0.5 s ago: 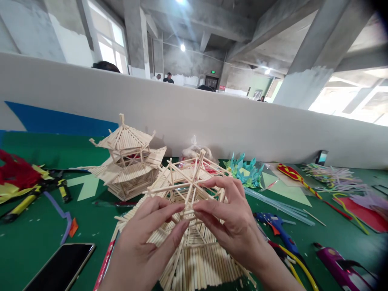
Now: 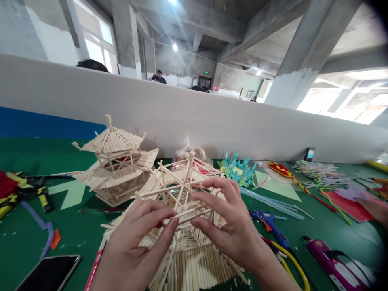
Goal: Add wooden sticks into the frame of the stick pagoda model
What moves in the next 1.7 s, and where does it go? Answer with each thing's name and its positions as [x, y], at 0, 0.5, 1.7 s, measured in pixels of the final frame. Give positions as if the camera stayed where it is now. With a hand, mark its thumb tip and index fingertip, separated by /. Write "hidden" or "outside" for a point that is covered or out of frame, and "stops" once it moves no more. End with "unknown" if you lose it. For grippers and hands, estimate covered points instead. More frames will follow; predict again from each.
right hand: [197, 217]/[193, 197] [213, 211]/[209, 197] [213, 208]/[207, 206]

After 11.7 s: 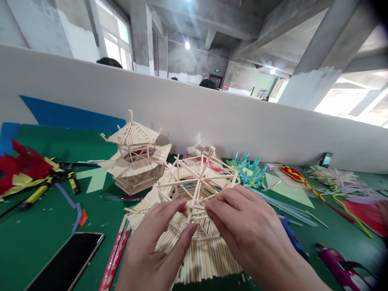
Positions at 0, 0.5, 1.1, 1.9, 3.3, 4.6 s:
short wooden stick: [200, 208] [200, 207] [203, 207] [201, 208] [218, 204] [216, 200]
left hand: [191, 224]/[188, 205] [194, 219]/[194, 199] [196, 206]/[205, 197] [196, 209]/[202, 196] [200, 207]/[210, 208] [196, 204]/[207, 201]
right hand: [212, 211]/[213, 219] [211, 211]/[213, 219] [213, 208]/[214, 215] [211, 208]/[213, 218] [229, 211]/[224, 192] [227, 203]/[223, 197]

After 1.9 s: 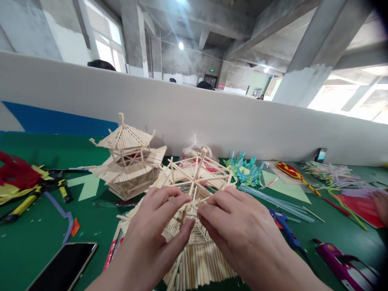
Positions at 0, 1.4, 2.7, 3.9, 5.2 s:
short wooden stick: [194, 213] [211, 207] [210, 203] [197, 209] [219, 202]
left hand: [189, 214]/[195, 201] [193, 212]/[203, 213] [189, 209]/[201, 206] [190, 213]/[193, 211] [212, 206]/[212, 208]
right hand: [204, 213]/[207, 223] [223, 214]/[218, 194] [221, 206]/[218, 200] [205, 209]/[199, 209] [223, 210]/[219, 194]

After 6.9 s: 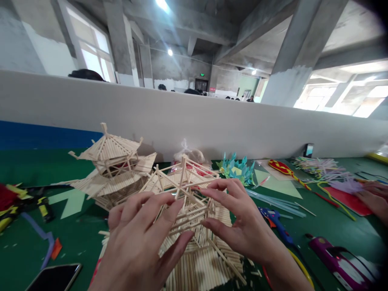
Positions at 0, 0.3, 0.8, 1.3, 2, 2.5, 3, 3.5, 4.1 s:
short wooden stick: [193, 214] [175, 221] [173, 221] [174, 220] [179, 219] [187, 215] [189, 215] [186, 215] [184, 216]
left hand: [183, 224]/[183, 203] [160, 239]/[157, 214] [162, 240]/[165, 224] [160, 243]/[165, 226] [161, 241]/[165, 227] [164, 244]/[163, 225] [162, 245]/[163, 225] [162, 243]/[162, 224] [163, 241]/[162, 224]
right hand: [205, 221]/[199, 194] [185, 221]/[182, 218] [179, 220]/[175, 222] [178, 220]/[174, 221] [182, 226]/[177, 212] [213, 219]/[210, 199] [214, 220]/[210, 199] [206, 211]/[199, 199] [204, 208]/[199, 209]

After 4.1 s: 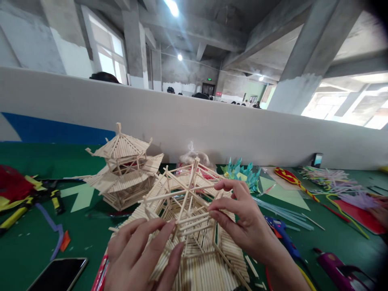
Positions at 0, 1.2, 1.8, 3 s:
left hand: [173, 242]/[172, 224] [168, 249]/[168, 226] [203, 220]/[210, 210] [207, 218]/[210, 206]
right hand: [213, 211]/[208, 212] [245, 196]/[239, 204] [227, 208]/[220, 195] [223, 212]/[212, 202]

